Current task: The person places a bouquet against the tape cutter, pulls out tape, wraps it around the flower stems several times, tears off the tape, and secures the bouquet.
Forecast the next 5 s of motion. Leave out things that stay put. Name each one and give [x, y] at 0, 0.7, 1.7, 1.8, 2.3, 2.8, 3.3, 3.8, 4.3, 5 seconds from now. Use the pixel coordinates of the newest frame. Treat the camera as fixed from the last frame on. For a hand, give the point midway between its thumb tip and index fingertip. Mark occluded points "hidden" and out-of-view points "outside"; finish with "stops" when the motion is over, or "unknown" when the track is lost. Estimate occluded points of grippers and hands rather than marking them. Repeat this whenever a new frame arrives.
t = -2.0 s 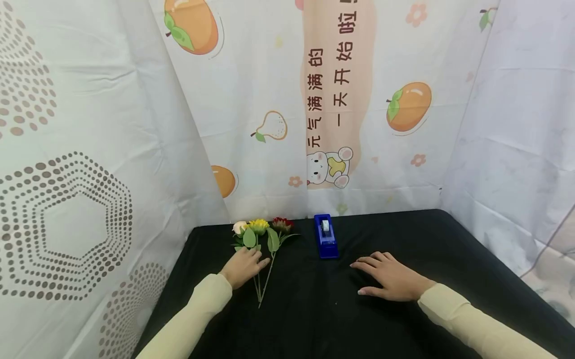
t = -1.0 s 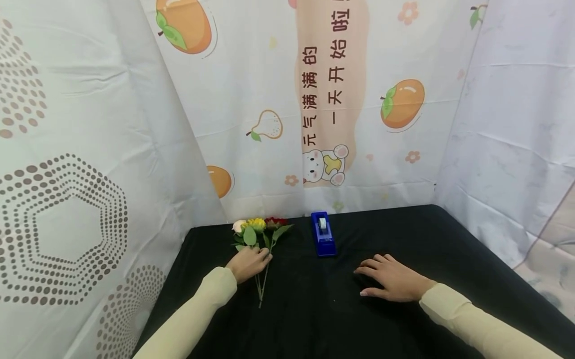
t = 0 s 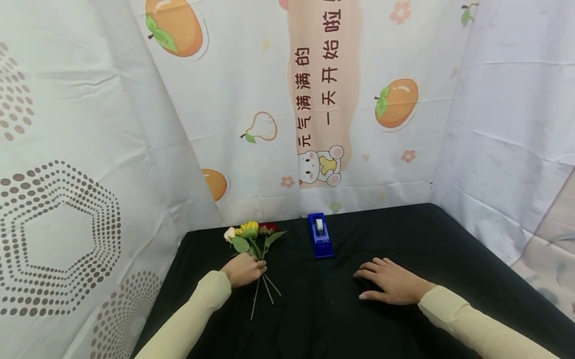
bouquet of artificial flowers: [254, 249] [248, 258] [239, 264] [239, 266] [237, 273] [238, 279] [243, 280] [242, 286] [245, 290] [254, 291]
left hand: [266, 274] [274, 276] [276, 281] [275, 283] [280, 284] [283, 288] [290, 300] [291, 296] [297, 300] [306, 303]
right hand: [364, 288] [351, 290] [303, 301] [304, 299] [312, 295] [319, 297] [326, 296] [325, 296] [330, 300] [343, 298]

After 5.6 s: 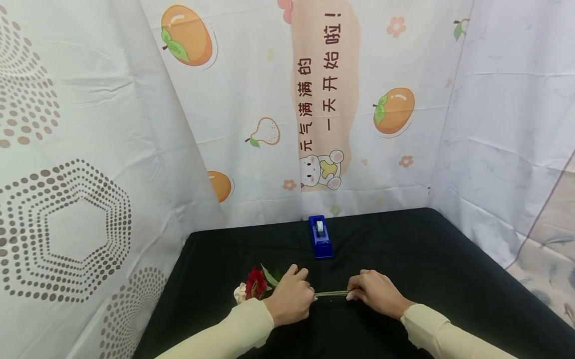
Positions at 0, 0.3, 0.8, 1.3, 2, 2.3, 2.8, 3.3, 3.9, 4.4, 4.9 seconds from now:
bouquet of artificial flowers: [267, 289] [274, 291] [277, 294] [278, 293] [279, 288] [280, 290] [282, 286] [281, 287] [300, 303] stops
left hand: [314, 305] [320, 310] [326, 312] [327, 314] [329, 309] [328, 314] [331, 309] [328, 307] [331, 250] [325, 245] [325, 245]
right hand: [353, 297] [360, 300] [363, 305] [363, 304] [359, 302] [359, 306] [356, 303] [355, 305] [343, 280] [333, 239] [330, 241]

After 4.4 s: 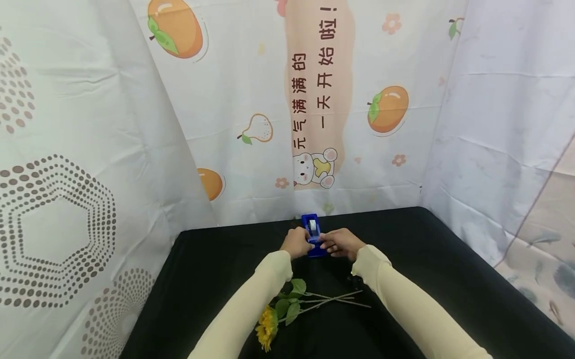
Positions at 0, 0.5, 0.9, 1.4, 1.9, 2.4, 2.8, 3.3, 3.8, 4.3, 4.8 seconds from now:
strip of clear tape: [314, 233] [314, 233] [314, 231] [316, 238] [317, 239] [320, 245] [321, 246] [323, 253] [324, 257] [326, 262] [327, 264]
left hand: [318, 245] [318, 245] [316, 246] [316, 245] [315, 245] [316, 246] [315, 248] [315, 248] [315, 247] [318, 259] [323, 310]
right hand: [326, 238] [323, 240] [324, 234] [327, 245] [331, 250] [334, 263] [334, 267] [338, 277] [340, 285] [345, 294] [347, 295]

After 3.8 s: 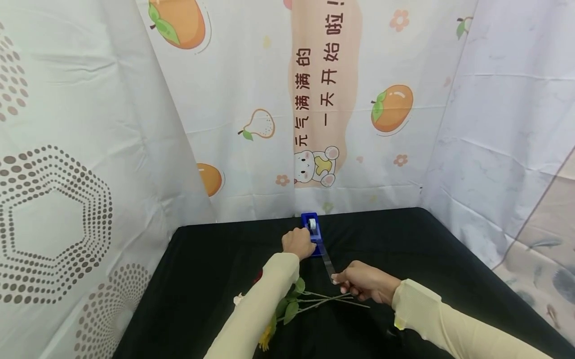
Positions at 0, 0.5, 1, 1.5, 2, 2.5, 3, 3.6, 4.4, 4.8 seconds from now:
bouquet of artificial flowers: [292, 304] [292, 304] [284, 299] [278, 293] [277, 293] [276, 288] [277, 286] [277, 288] [275, 287] [277, 282]
left hand: [315, 247] [318, 259] [322, 311] [321, 310] [318, 311] [319, 305] [324, 300] [323, 300] [327, 295] [331, 293]
right hand: [341, 286] [345, 295] [347, 296] [343, 298] [341, 299] [336, 300] [336, 303] [340, 301] [337, 290] [339, 289]

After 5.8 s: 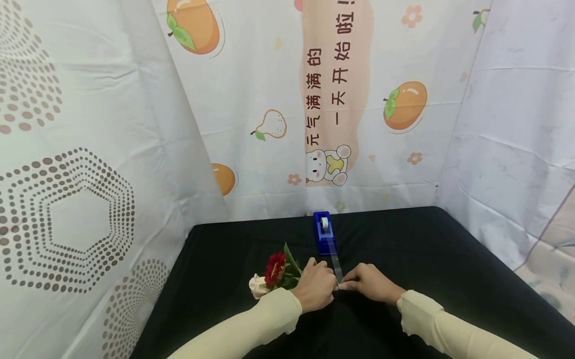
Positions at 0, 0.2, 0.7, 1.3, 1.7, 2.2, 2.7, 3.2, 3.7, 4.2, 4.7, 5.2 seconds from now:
bouquet of artificial flowers: [289, 278] [290, 279] [293, 279] [291, 276] [291, 273] [290, 273] [289, 273] [291, 271] [294, 273] [291, 268] stops
left hand: [341, 292] [340, 293] [343, 290] [343, 292] [340, 288] [338, 287] [338, 286] [341, 286] [343, 284] [341, 283] [337, 281] [334, 279]

